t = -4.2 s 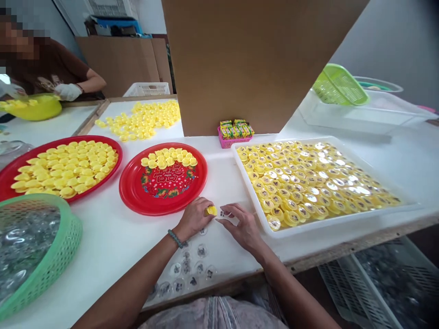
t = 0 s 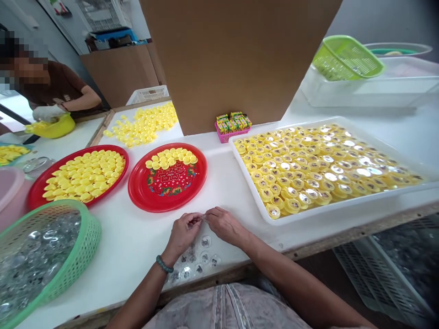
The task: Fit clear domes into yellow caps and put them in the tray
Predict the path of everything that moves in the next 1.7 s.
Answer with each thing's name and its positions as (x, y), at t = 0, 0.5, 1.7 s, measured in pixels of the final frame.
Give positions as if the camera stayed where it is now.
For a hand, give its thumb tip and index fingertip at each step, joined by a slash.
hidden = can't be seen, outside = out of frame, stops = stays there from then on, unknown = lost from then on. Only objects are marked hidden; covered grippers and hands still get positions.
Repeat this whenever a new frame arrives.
left hand: (199, 221)/(204, 216) (205, 216)/(204, 215) (207, 212)/(205, 201)
right hand: (209, 222)/(204, 223) (208, 214)/(208, 210) (210, 219)/(204, 212)

